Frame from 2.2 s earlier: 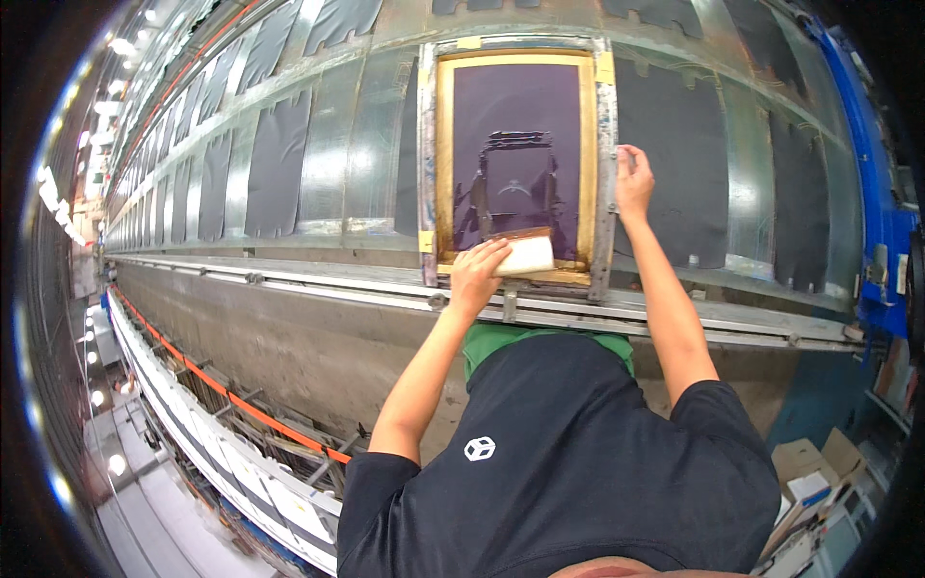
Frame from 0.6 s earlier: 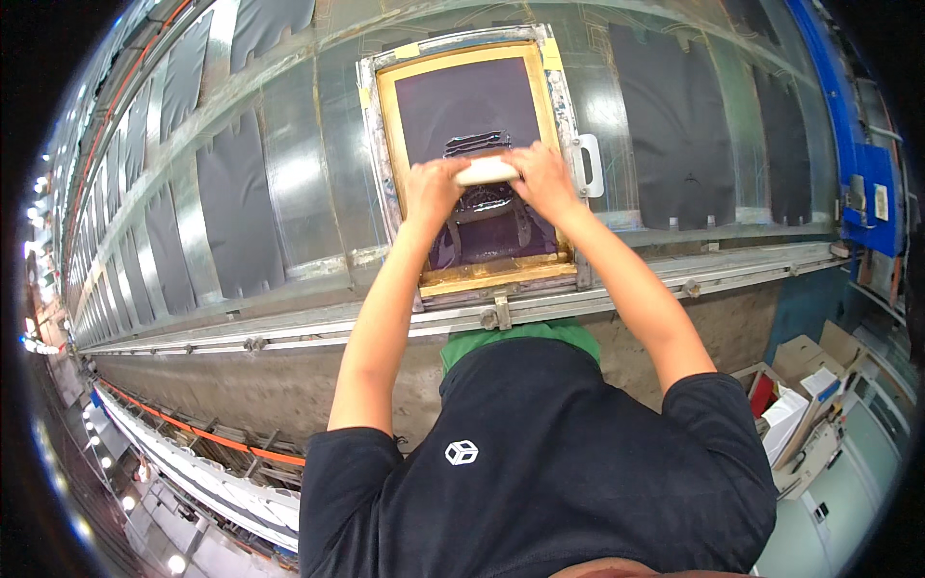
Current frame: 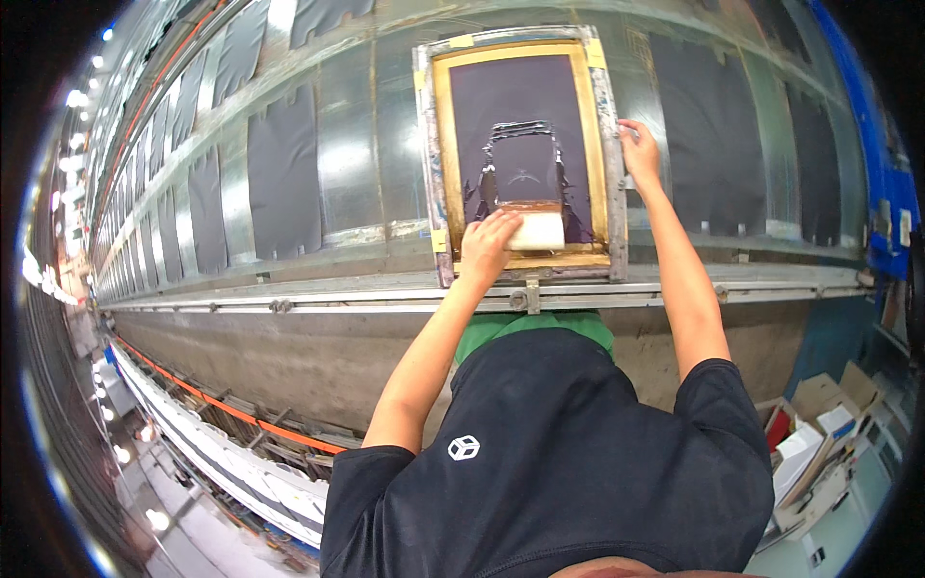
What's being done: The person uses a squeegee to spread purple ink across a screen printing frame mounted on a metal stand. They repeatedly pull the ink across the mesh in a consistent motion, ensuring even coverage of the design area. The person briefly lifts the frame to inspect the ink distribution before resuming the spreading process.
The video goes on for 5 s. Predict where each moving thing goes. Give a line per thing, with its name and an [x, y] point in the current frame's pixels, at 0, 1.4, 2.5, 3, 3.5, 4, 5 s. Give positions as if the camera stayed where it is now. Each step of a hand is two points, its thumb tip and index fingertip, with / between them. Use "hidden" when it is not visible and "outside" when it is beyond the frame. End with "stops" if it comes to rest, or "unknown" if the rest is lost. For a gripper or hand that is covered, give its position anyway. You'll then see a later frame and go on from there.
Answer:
white-handled squeegee: [530, 228] [313, 251] [311, 227] [314, 248] [254, 263] [233, 275] [225, 241]
screen printing frame with purple mesh: [517, 150] [310, 187] [305, 190] [331, 180] [257, 201] [238, 215] [225, 221]
left hand: [503, 244]/[520, 220] [299, 264]/[300, 248] [299, 234]/[302, 222] [305, 262]/[304, 246] [252, 277]/[247, 260] [229, 285]/[226, 273] [221, 247]/[221, 238]
right hand: [621, 128]/[622, 122] [356, 169]/[366, 154] [329, 236]/[317, 218] [378, 149]/[387, 140] [281, 175]/[288, 169] [257, 197]/[261, 192] [235, 246]/[228, 234]

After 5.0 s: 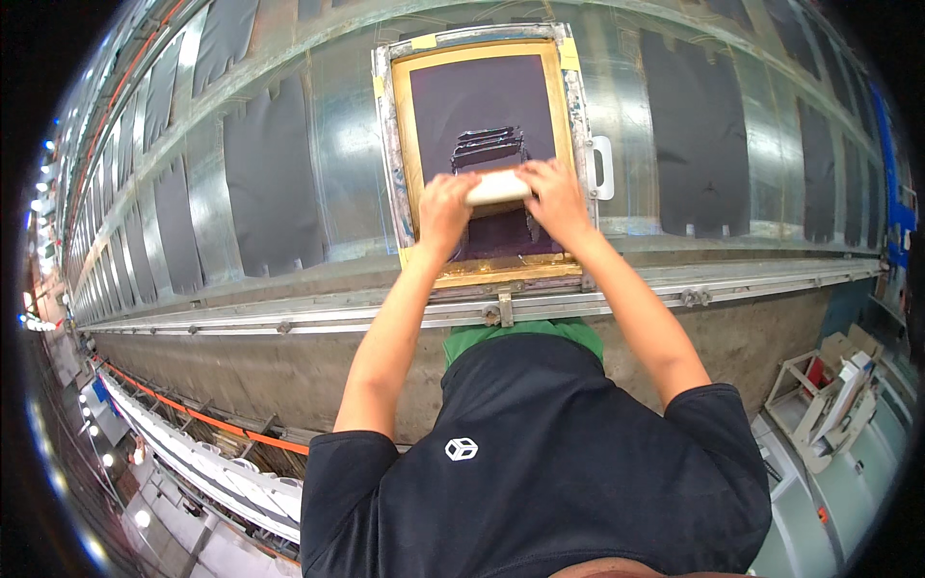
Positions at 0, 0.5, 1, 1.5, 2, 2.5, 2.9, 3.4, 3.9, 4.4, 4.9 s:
white-handled squeegee: [496, 186] [498, 232] [502, 237] [323, 257] [312, 285] [300, 218] [293, 204] [305, 259] [296, 268] [217, 281] [217, 299]
screen printing frame with purple mesh: [484, 150] [484, 150] [489, 143] [316, 180] [307, 190] [293, 195] [293, 195] [293, 195] [291, 186] [206, 224] [207, 230]
left hand: [465, 198]/[479, 181] [469, 239]/[484, 222] [468, 249]/[485, 229] [313, 274]/[312, 254] [296, 290]/[300, 276] [284, 226]/[288, 214] [277, 216]/[283, 204] [291, 269]/[295, 254] [286, 279]/[281, 264] [215, 294]/[210, 281] [210, 303]/[210, 293]
right hand: [531, 198]/[520, 174] [533, 235]/[532, 207] [597, 116]/[597, 112] [393, 146]/[400, 142] [370, 160]/[380, 151] [319, 224]/[307, 206] [312, 209]/[301, 195] [337, 230]/[345, 202] [343, 139]/[350, 133] [233, 201]/[239, 195] [230, 211]/[237, 199]

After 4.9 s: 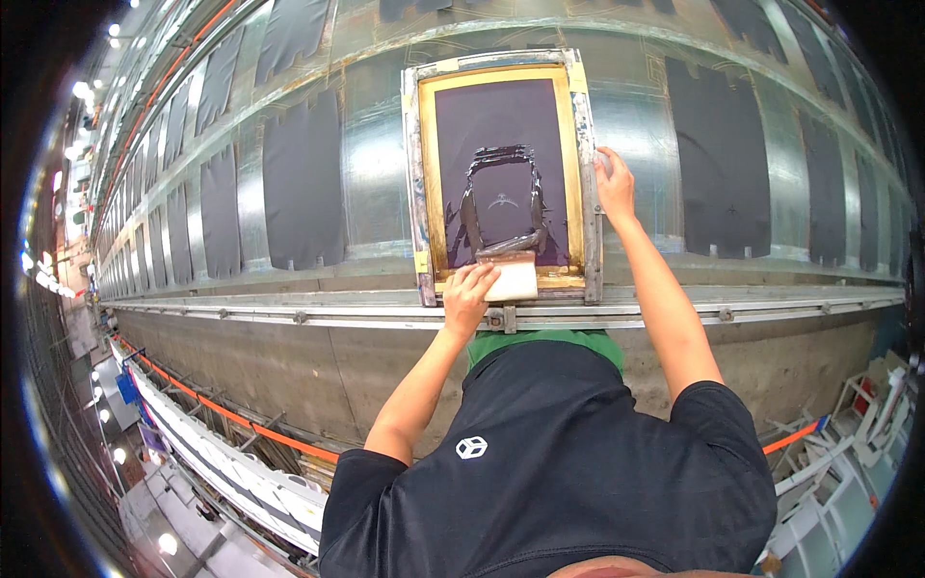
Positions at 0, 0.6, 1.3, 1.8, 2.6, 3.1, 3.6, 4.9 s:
white-handled squeegee: [507, 279] [511, 230] [509, 246] [498, 205] [326, 268] [328, 232] [328, 257] [303, 252]
screen printing frame with purple mesh: [500, 173] [499, 170] [499, 170] [502, 166] [321, 199] [314, 202] [314, 202] [297, 200]
left hand: [480, 283]/[495, 267] [480, 233]/[496, 219] [478, 244]/[491, 235] [473, 219]/[484, 201] [317, 281]/[316, 266] [312, 241]/[317, 230] [313, 259]/[319, 247] [299, 269]/[294, 254]
right hand: [593, 160]/[599, 149] [540, 240]/[531, 217] [535, 256]/[536, 225] [600, 142]/[602, 134] [391, 174]/[396, 165] [353, 198]/[360, 173] [350, 265]/[338, 244] [343, 166]/[347, 157]

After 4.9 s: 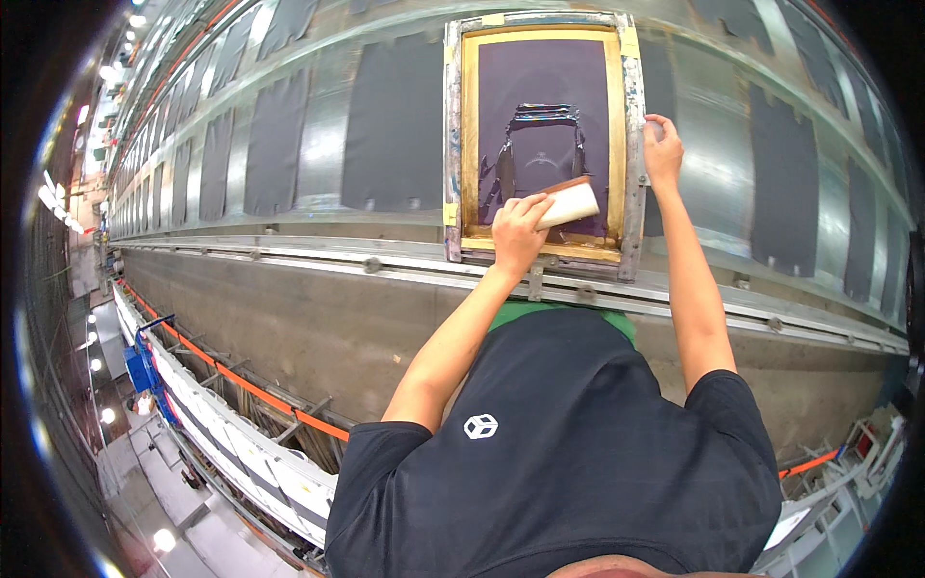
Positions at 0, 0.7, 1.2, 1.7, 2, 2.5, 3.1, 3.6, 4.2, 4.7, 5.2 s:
white-handled squeegee: [564, 204] [400, 247] [411, 147] [410, 150] [416, 202] [408, 215] [306, 220] [287, 238] [290, 193] [294, 176] [292, 162]
screen printing frame with purple mesh: [543, 136] [416, 143] [410, 140] [410, 140] [410, 140] [423, 143] [305, 154] [303, 159] [290, 159] [290, 159] [305, 156]
left hand: [540, 225]/[551, 202] [381, 259]/[391, 240] [392, 159]/[399, 146] [390, 163]/[398, 149] [393, 204]/[403, 193] [390, 229]/[398, 208] [297, 236]/[297, 217] [274, 243]/[281, 233] [281, 201]/[285, 190] [285, 181]/[288, 171] [284, 176]/[287, 160]
right hand: [647, 125]/[646, 117] [504, 131]/[508, 122] [430, 163]/[430, 139] [433, 163]/[427, 144] [437, 216]/[433, 194] [511, 121]/[517, 113] [355, 134]/[363, 128] [347, 143]/[356, 134] [304, 202]/[298, 187] [304, 183]/[301, 168] [351, 145]/[365, 133]

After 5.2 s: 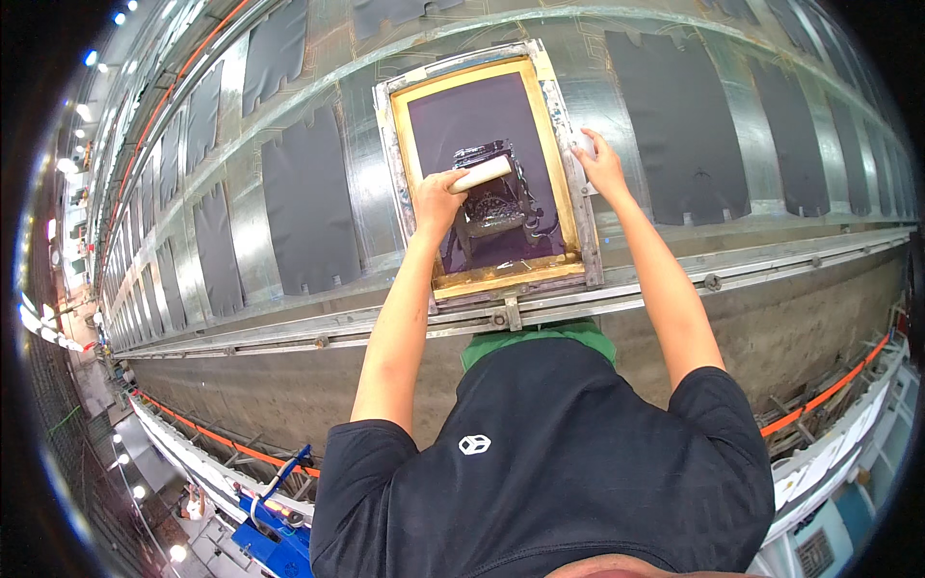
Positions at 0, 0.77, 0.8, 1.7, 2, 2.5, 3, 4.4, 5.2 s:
white-handled squeegee: [478, 175] [380, 284] [371, 287] [328, 229] [344, 277] [349, 276] [350, 282] [236, 273] [249, 288]
screen printing frame with purple mesh: [484, 168] [349, 207] [340, 212] [308, 229] [308, 229] [308, 229] [340, 219] [231, 267] [231, 267]
left hand: [464, 197]/[467, 173] [368, 306]/[366, 283] [361, 309]/[358, 286] [317, 241]/[319, 227] [334, 290]/[334, 272] [335, 285]/[338, 271] [340, 299]/[339, 279] [231, 283]/[229, 271] [245, 296]/[245, 284]
right hand: [575, 147]/[583, 133] [429, 167]/[433, 158] [418, 173]/[423, 164] [347, 238]/[340, 216] [364, 286]/[351, 267] [370, 286]/[359, 267] [409, 161]/[417, 156] [236, 278]/[232, 257] [258, 294]/[249, 282]

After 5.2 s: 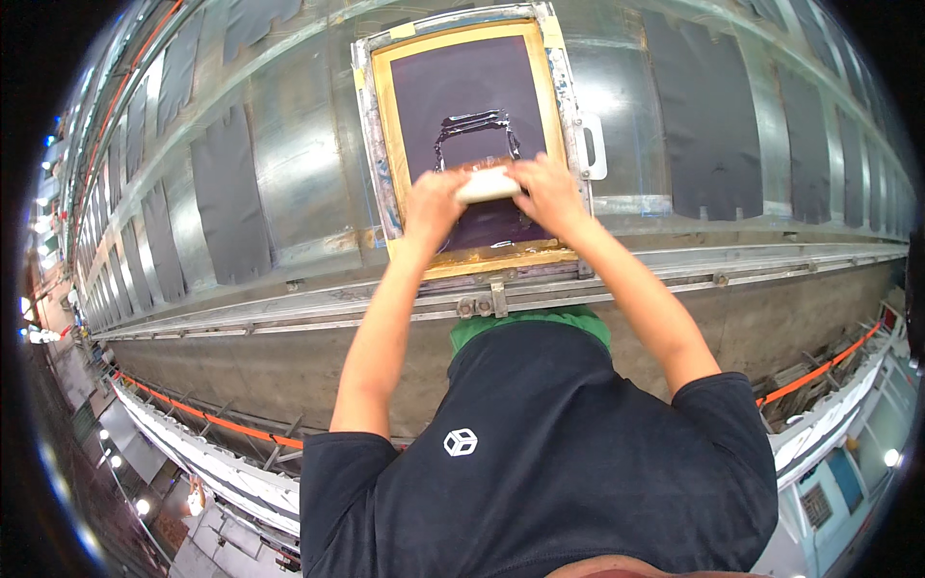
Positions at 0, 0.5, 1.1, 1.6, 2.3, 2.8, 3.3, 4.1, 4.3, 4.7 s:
white-handled squeegee: [486, 184] [501, 211] [359, 254] [275, 272] [253, 223] [264, 254] [267, 260] [260, 280] [231, 290] [198, 299]
screen printing frame with purple mesh: [470, 136] [473, 136] [321, 163] [245, 204] [242, 213] [242, 213] [242, 213] [245, 208] [215, 222] [181, 250]
left hand: [456, 198]/[466, 177] [478, 232]/[488, 208] [347, 275]/[345, 252] [268, 293]/[264, 273] [244, 237]/[247, 222] [254, 261]/[257, 250] [256, 267]/[261, 257] [256, 295]/[249, 278] [229, 305]/[222, 289] [197, 313]/[190, 299]
right hand: [519, 196]/[509, 172] [580, 113]/[579, 105] [403, 112]/[403, 97] [290, 172]/[293, 158] [256, 222]/[254, 190] [282, 261]/[268, 246] [284, 269]/[273, 255] [283, 161]/[288, 154] [239, 186]/[245, 177] [197, 226]/[201, 220]

